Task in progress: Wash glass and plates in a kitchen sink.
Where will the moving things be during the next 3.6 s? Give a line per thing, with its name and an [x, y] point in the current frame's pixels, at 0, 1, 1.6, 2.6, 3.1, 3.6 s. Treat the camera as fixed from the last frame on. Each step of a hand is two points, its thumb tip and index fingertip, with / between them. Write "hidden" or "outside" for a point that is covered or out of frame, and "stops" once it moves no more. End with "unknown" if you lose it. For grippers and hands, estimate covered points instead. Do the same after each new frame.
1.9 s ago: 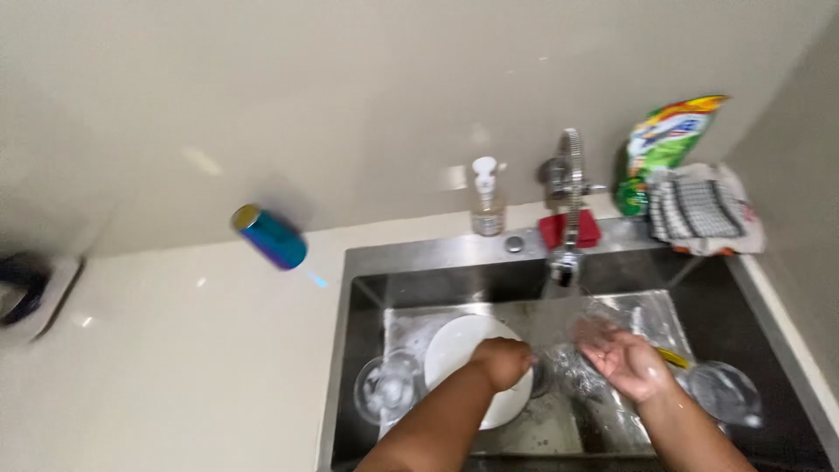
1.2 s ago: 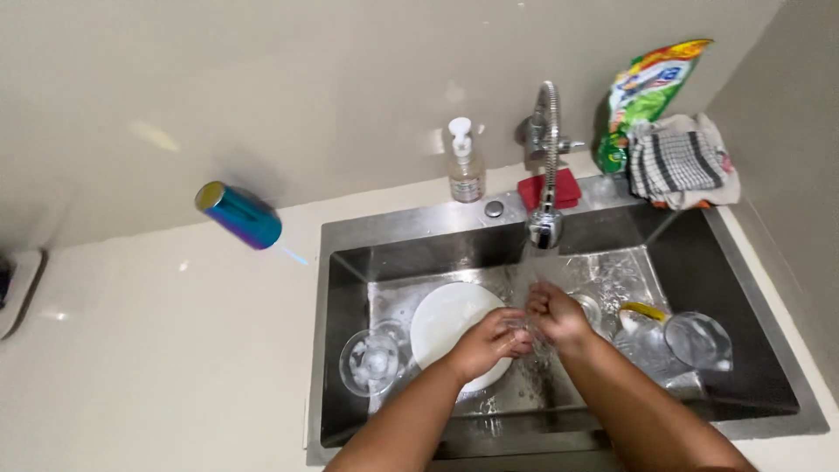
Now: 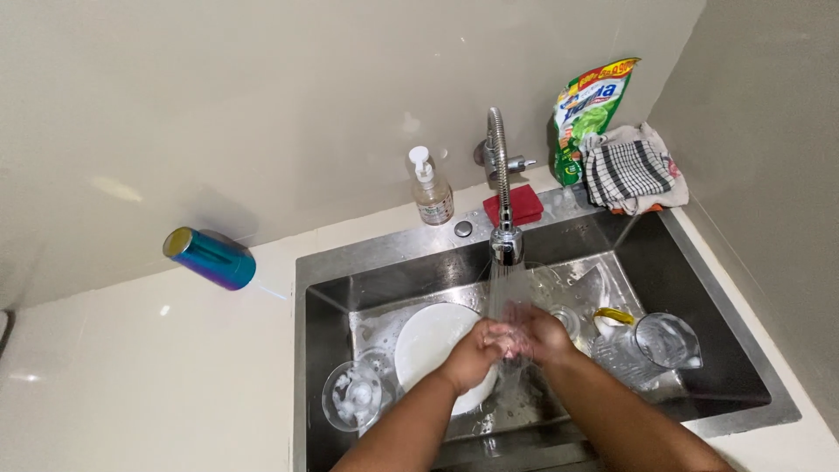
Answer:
clear margarita glass: [514, 328] [505, 317] [470, 342] [451, 358] [449, 362] [453, 353]
chrome faucet handle: [523, 164] [523, 164] [523, 164] [530, 162] [523, 156] [524, 144]
left hand: [500, 347]/[502, 325] [504, 353]/[482, 314] [489, 326]/[490, 329] [448, 344]/[459, 356] [445, 342]/[457, 357] [443, 336]/[461, 349]
right hand: [520, 305]/[504, 304] [502, 318]/[497, 310] [485, 338]/[473, 337] [538, 192]/[537, 142] [537, 184]/[533, 137] [544, 301]/[553, 266]

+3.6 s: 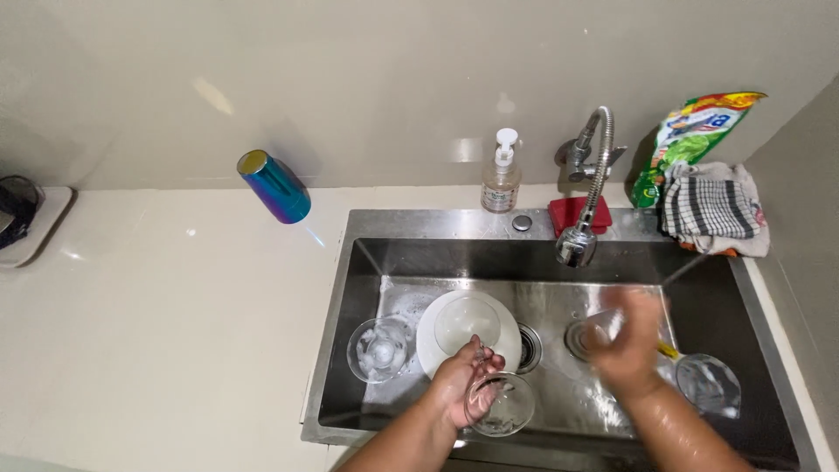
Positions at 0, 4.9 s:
clear margarita glass: [480, 354] [267, 233]
right hand: [591, 326]/[611, 293] [309, 298]/[317, 276]

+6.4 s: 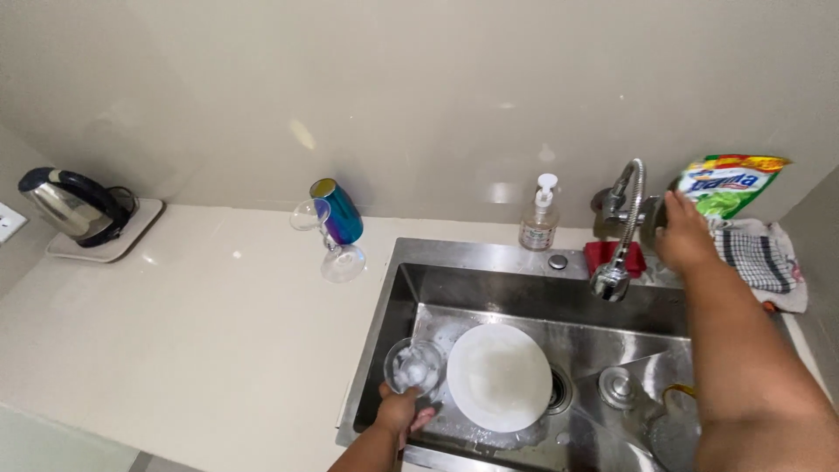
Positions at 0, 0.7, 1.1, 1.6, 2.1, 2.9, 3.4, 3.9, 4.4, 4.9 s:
clear martini glass: [414, 371] [452, 358] [528, 357] [562, 331] [577, 339] [596, 344] [592, 341] [592, 344] [584, 340] [599, 336]
left hand: [420, 388]/[399, 386] [441, 371]/[435, 349] [522, 369]/[510, 343] [550, 337]/[545, 319] [553, 327]/[557, 328] [569, 346]/[576, 323] [589, 331]/[583, 329] [568, 332]/[578, 348] [559, 399]/[560, 392] [546, 383]/[552, 380]
right hand: [659, 227]/[672, 187] [653, 251]/[662, 214] [590, 331]/[590, 333] [583, 374]/[587, 332] [625, 313]/[593, 315] [641, 334]/[599, 322] [621, 341]/[592, 323] [638, 328]/[597, 329] [581, 343]/[577, 337] [590, 354]/[590, 338]

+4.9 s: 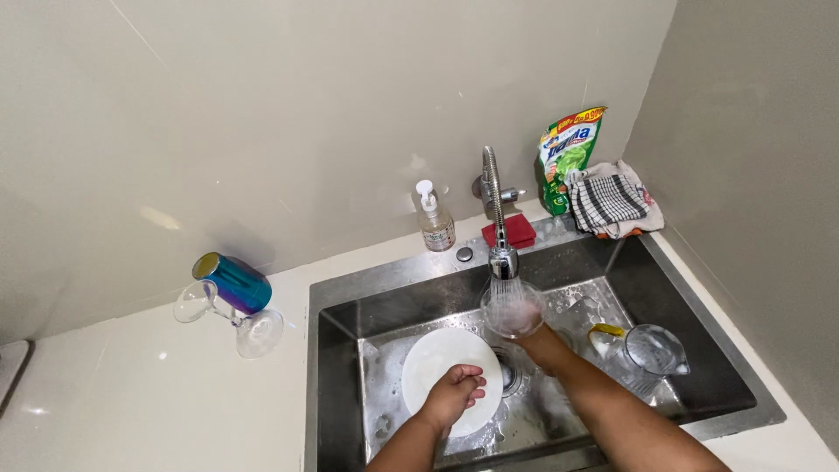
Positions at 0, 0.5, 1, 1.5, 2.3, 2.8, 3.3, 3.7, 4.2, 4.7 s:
clear martini glass: [513, 313] [511, 322] [506, 318] [507, 337] [500, 307] [502, 310] [502, 317] [503, 317] [507, 323] [511, 315]
left hand: [476, 380]/[482, 374] [470, 377]/[476, 371] [468, 378]/[475, 372] [466, 383]/[473, 377] [458, 384]/[465, 378] [458, 384]/[465, 379] [458, 387]/[466, 382] [458, 385]/[466, 380] [490, 325]/[491, 319] [488, 311]/[495, 296]
right hand: [504, 336]/[502, 320] [504, 340]/[498, 316] [497, 342]/[494, 318] [511, 361]/[521, 326] [499, 310]/[493, 315] [492, 327]/[491, 311] [495, 333]/[490, 312] [499, 337]/[491, 313] [511, 343]/[510, 305] [503, 333]/[518, 286]

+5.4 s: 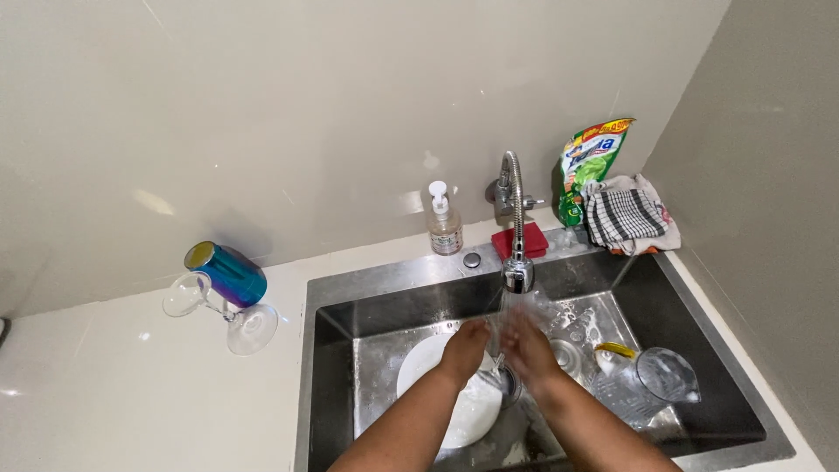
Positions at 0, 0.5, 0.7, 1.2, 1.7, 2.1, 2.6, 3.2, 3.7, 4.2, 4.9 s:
clear martini glass: [515, 330] [514, 340] [512, 326] [522, 345] [511, 333] [517, 331] [517, 322] [510, 354] [518, 341] [521, 348] [518, 324]
left hand: [482, 327]/[486, 322] [514, 336]/[513, 327] [510, 314]/[511, 310] [525, 347]/[524, 350] [495, 389]/[499, 387] [478, 382]/[485, 382] [475, 372]/[484, 367] [495, 358]/[495, 352] [474, 349]/[478, 363] [499, 371]/[511, 378] [498, 395]/[496, 388]
right hand: [519, 311]/[502, 312] [516, 326]/[501, 324] [519, 331]/[507, 335] [530, 326]/[526, 324] [499, 340]/[503, 335] [501, 343]/[506, 327] [512, 348]/[515, 325] [525, 377]/[511, 334] [525, 324]/[514, 317] [540, 321]/[510, 333] [509, 341]/[510, 317]

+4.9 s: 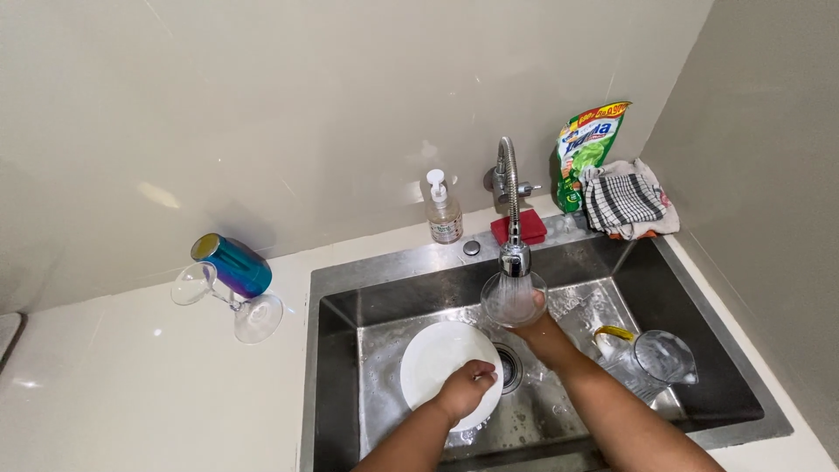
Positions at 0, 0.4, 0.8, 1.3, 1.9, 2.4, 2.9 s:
clear martini glass: [513, 305] [496, 351] [505, 331] [523, 317] [483, 344] [441, 361] [430, 379]
left hand: [493, 375]/[492, 369] [459, 341]/[481, 349] [468, 347]/[474, 350] [476, 341]/[477, 348] [489, 367]/[496, 373] [447, 375]/[456, 375] [437, 388]/[447, 387]
right hand: [503, 322]/[505, 299] [515, 361]/[508, 318] [506, 350]/[506, 316] [513, 326]/[517, 302] [518, 314]/[508, 325] [541, 222]/[540, 203] [535, 239]/[533, 174]

